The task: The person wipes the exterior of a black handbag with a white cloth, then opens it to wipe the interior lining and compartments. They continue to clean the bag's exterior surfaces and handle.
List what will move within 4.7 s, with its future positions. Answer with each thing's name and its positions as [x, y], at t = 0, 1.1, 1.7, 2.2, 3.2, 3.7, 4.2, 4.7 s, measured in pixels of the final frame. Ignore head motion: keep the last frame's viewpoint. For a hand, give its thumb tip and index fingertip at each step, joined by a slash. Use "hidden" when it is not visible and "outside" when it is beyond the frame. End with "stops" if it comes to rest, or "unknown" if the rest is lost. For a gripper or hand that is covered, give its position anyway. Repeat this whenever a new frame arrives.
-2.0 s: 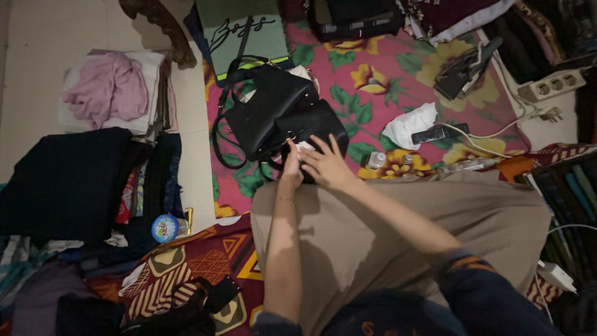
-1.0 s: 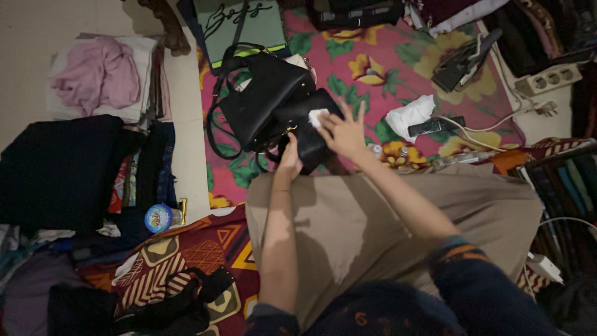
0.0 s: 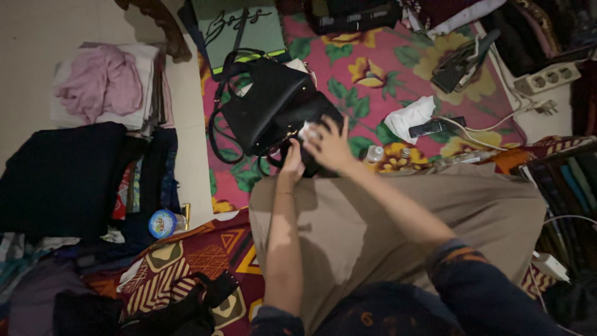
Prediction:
small white wiping cloth: [309, 132] [306, 139] [317, 118] [312, 127] [306, 132] [322, 120] [321, 117] [304, 133]
right hand: [307, 146]/[308, 133] [314, 156]/[311, 146] [318, 134]/[316, 122] [313, 144]/[310, 131] [313, 146]/[310, 135] [324, 136]/[319, 123] [321, 134]/[321, 123] [310, 148]/[308, 138]

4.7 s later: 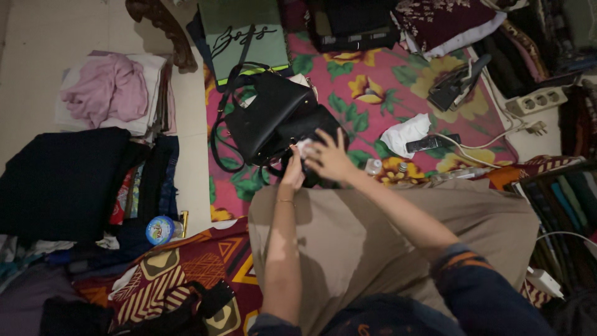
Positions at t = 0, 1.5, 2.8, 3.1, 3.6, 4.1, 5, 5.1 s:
small white wiping cloth: [305, 147] [316, 147] [321, 139] [326, 131] [326, 132] [317, 144] [333, 146] [324, 143]
right hand: [310, 162]/[309, 153] [317, 160]/[315, 147] [321, 156]/[321, 141] [324, 145]/[321, 132] [320, 148]/[324, 136] [315, 163]/[316, 147] [329, 163]/[330, 146] [319, 159]/[321, 143]

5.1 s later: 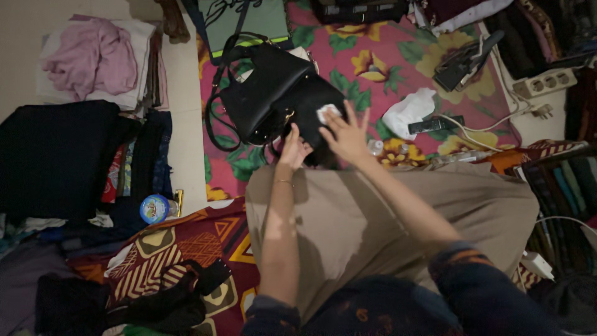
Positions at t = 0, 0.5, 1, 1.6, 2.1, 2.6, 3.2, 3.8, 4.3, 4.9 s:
small white wiping cloth: [327, 114] [329, 100] [311, 127] [342, 120] [346, 104] [306, 132] [298, 116] [325, 116] [332, 124] [329, 108]
left hand: [294, 122]/[305, 124] [302, 130]/[306, 132] [305, 139]/[301, 122] [307, 140]/[303, 126] [306, 140]/[302, 127] [310, 144]/[306, 129] [307, 143]/[307, 133] [312, 139]/[309, 124] [295, 127]/[297, 121] [288, 130]/[292, 127]
right hand: [322, 131]/[324, 114] [317, 122]/[322, 108] [309, 141]/[309, 125] [335, 140]/[339, 120] [338, 120]/[344, 103] [307, 150]/[307, 131] [288, 125]/[295, 112] [316, 134]/[324, 117] [329, 149]/[331, 129] [322, 130]/[325, 114]

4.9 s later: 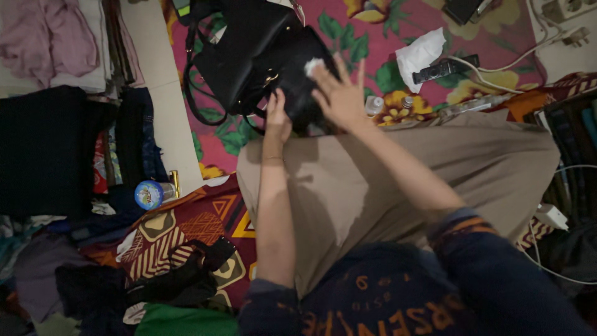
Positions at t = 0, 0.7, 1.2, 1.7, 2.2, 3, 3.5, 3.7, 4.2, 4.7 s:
small black handbag with gold clasps: [300, 78] [302, 88] [297, 90] [297, 89] [298, 88] [294, 89] [298, 86] [296, 87] [312, 88] [316, 73]
small white wiping cloth: [314, 67] [323, 38] [312, 61] [315, 65] [328, 75] [300, 83] [298, 107] [321, 101] [311, 114] [321, 79]
left hand: [276, 94]/[280, 90] [295, 106]/[293, 91] [279, 102]/[281, 88] [279, 94]/[278, 84] [287, 90]/[288, 91] [272, 93]/[278, 91] [271, 89]/[282, 90] [272, 86]/[283, 89] [294, 86]/[291, 84] [305, 77]/[307, 77]
right hand: [309, 95]/[311, 74] [314, 64]/[321, 40] [307, 94]/[304, 72] [308, 89]/[314, 65] [323, 101]/[327, 78] [292, 113]/[297, 87] [300, 137]/[299, 112] [321, 127]/[320, 102] [314, 138]/[311, 114] [325, 102]/[321, 83]

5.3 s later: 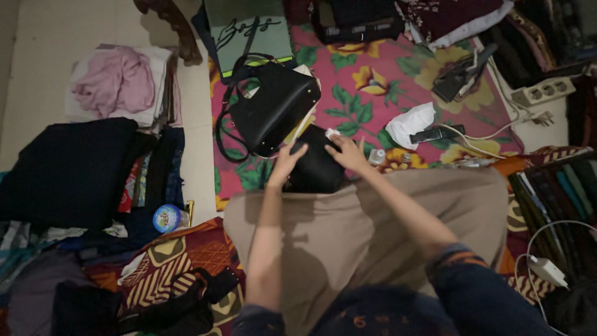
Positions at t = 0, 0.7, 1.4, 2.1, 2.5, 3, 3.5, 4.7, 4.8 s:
small black handbag with gold clasps: [313, 163] [314, 133] [284, 172] [272, 173] [268, 175] stops
small white wiping cloth: [333, 134] [304, 140] [285, 137] [287, 125] [276, 131] [265, 153] [259, 145] [245, 169] [251, 157]
left hand: [306, 147]/[305, 142] [308, 106]/[298, 109] [276, 128]/[274, 135] [282, 137]/[272, 131] [268, 131]/[263, 136] [272, 139]/[255, 152] [275, 145]/[250, 155] [256, 187]/[255, 156] [256, 188]/[256, 155]
right hand: [328, 149]/[333, 138] [311, 181]/[306, 150] [285, 172]/[280, 144] [283, 159]/[283, 132] [275, 162]/[272, 137] [270, 206]/[266, 153] [256, 202]/[263, 154] [261, 203]/[251, 173] [260, 190]/[253, 162]

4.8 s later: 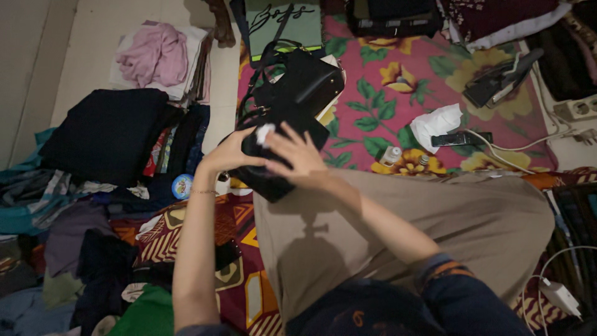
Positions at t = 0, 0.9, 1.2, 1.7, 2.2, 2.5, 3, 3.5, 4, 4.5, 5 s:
small black handbag with gold clasps: [277, 152] [276, 152] [280, 154] [281, 152] [284, 151] [288, 152] [291, 151] [291, 152] [294, 155] [287, 149] [290, 146]
small white wiping cloth: [265, 133] [302, 129] [289, 158] [289, 139] [268, 158] [266, 147] [274, 147] [281, 156] [282, 156] [282, 149] [286, 148]
left hand: [266, 164]/[270, 133] [271, 138]/[272, 129] [274, 136]/[273, 125] [275, 124]/[273, 124] [264, 119]/[267, 122] [273, 121]/[273, 122] [271, 129]/[276, 132] [270, 126]/[275, 128] [277, 131]/[281, 136] [272, 120]/[275, 129] [277, 113]/[282, 119]
right hand: [269, 167]/[266, 139] [306, 140]/[303, 126] [301, 172]/[292, 160] [292, 160]/[291, 146] [276, 198]/[267, 159] [280, 183]/[267, 149] [289, 176]/[272, 151] [284, 186]/[278, 158] [287, 189]/[280, 161] [287, 178]/[281, 151] [292, 161]/[284, 146]

